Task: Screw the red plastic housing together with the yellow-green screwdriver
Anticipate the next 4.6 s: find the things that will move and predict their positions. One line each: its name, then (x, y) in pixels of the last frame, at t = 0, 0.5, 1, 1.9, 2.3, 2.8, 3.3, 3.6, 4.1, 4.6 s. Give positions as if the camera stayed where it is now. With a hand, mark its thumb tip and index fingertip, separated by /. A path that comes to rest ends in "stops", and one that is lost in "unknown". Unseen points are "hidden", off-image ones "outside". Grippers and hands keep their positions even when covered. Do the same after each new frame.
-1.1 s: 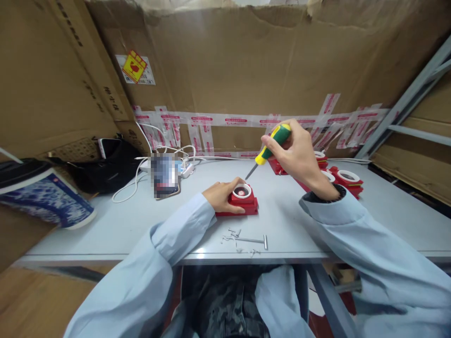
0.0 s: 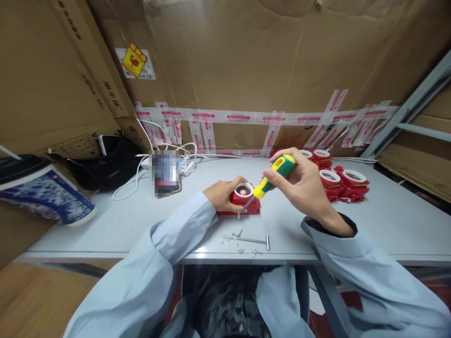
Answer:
yellow-green screwdriver: (268, 182) (292, 175) (290, 181) (290, 185) (290, 185) (293, 182) (289, 181) (278, 178) (264, 178) (264, 176)
small silver screw: (239, 216) (258, 197) (255, 199) (255, 200) (256, 201) hidden hidden hidden hidden hidden
right hand: (263, 175)/(272, 163) (295, 163)/(302, 158) (297, 168)/(302, 166) (298, 171)/(300, 173) (298, 173)/(300, 173) (297, 171)/(304, 168) (288, 173)/(297, 165) (271, 175)/(279, 163) (253, 169)/(262, 164) (253, 164)/(260, 159)

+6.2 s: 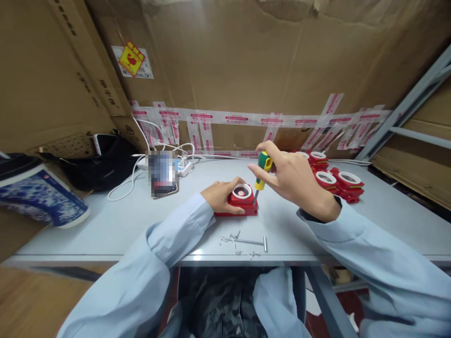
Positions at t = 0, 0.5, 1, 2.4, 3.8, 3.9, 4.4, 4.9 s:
yellow-green screwdriver: (261, 177) (263, 178) (262, 178) (263, 178) (261, 178) (260, 178) (258, 162) (254, 156)
red plastic housing with white ring: (238, 203) (239, 202) (239, 202) (238, 201) (238, 202) (238, 201) (240, 192) (235, 196)
left hand: (245, 212)/(246, 186) (245, 212)/(246, 187) (245, 212)/(246, 186) (245, 212)/(246, 186) (245, 212)/(245, 185) (245, 212)/(245, 185) (242, 205)/(243, 174) (238, 207)/(242, 171)
right hand: (254, 165)/(257, 152) (261, 180)/(252, 161) (253, 176)/(260, 163) (257, 177)/(255, 161) (252, 178)/(260, 164) (251, 177)/(260, 164) (250, 156)/(255, 147) (251, 153)/(247, 145)

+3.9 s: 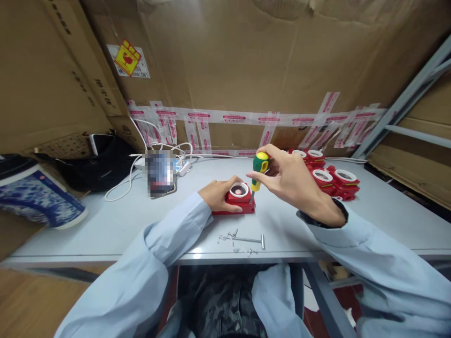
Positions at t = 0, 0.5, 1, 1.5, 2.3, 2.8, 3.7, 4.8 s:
yellow-green screwdriver: (257, 177) (256, 161) (252, 155) (257, 170) (245, 200) (264, 177) (278, 164) (275, 167)
small silver screw: hidden hidden hidden hidden (234, 234) (242, 213) (254, 192) (253, 193)
left hand: (243, 211)/(243, 184) (240, 204)/(241, 173) (236, 206)/(240, 171) (240, 194)/(236, 168) (240, 197)/(241, 178) (239, 199)/(239, 177) stops
right hand: (248, 175)/(256, 163) (248, 156)/(253, 147) (248, 153)/(245, 144) (253, 162)/(257, 151) (241, 191)/(240, 181) (262, 169)/(265, 158) (277, 154)/(283, 146) (273, 158)/(278, 150)

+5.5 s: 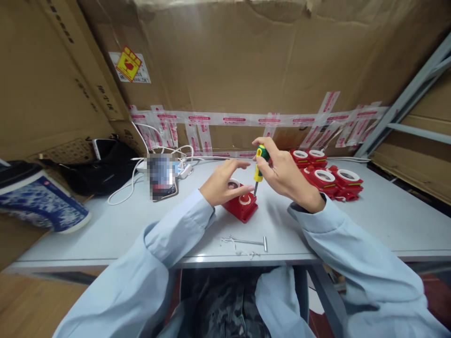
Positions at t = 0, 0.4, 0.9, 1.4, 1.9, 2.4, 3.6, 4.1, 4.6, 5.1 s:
left hand: (254, 187)/(251, 167) (267, 171)/(263, 165) (270, 174)/(263, 164) (263, 172)/(261, 169) (264, 175)/(257, 167) (267, 176)/(257, 171) (266, 176)/(262, 173) (269, 188)/(260, 172) (236, 208)/(243, 182) (245, 210)/(244, 189)
right hand: (257, 157)/(251, 145) (261, 155)/(253, 142) (258, 161)/(253, 142) (257, 161)/(256, 143) (254, 166)/(251, 144) (255, 161)/(255, 148) (264, 167)/(254, 147) (254, 161)/(263, 153) (262, 154)/(268, 152) (258, 158)/(267, 153)

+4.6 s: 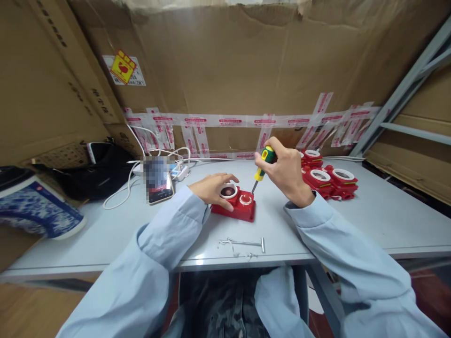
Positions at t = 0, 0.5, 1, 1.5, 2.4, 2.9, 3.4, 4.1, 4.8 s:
yellow-green screwdriver: (262, 168) (262, 167) (242, 197) (237, 204) (269, 173) (266, 175) (255, 176) (254, 176) (257, 179)
small silver screw: hidden hidden hidden (225, 237) (248, 202) (248, 204) hidden hidden hidden
left hand: (232, 209)/(239, 183) (241, 211)/(240, 190) (233, 200)/(230, 184) (232, 200)/(229, 186) (230, 210)/(234, 190) (230, 210)/(234, 189) (261, 191)/(250, 183) (258, 190)/(253, 188) (258, 192)/(257, 184)
right hand: (257, 155)/(262, 153) (253, 159)/(261, 154) (238, 185)/(244, 178) (230, 195)/(234, 189) (264, 157)/(273, 153) (259, 164)/(267, 159) (254, 164)/(250, 156) (255, 165)/(245, 153) (247, 171)/(246, 160)

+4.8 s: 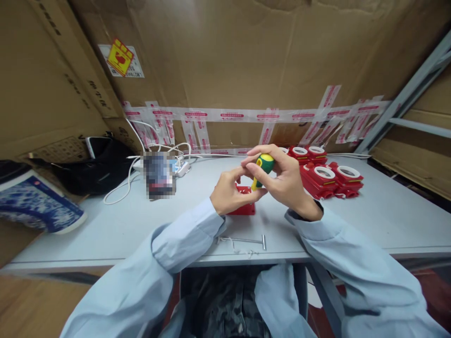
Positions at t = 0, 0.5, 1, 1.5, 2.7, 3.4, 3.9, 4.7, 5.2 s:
left hand: (261, 188)/(259, 181) (259, 189)/(255, 182) (258, 187)/(255, 183) (259, 185)/(254, 183) (254, 184)/(253, 181) (261, 189)/(250, 181) (261, 187)/(252, 181) (258, 186)/(254, 181) (239, 209)/(242, 181)

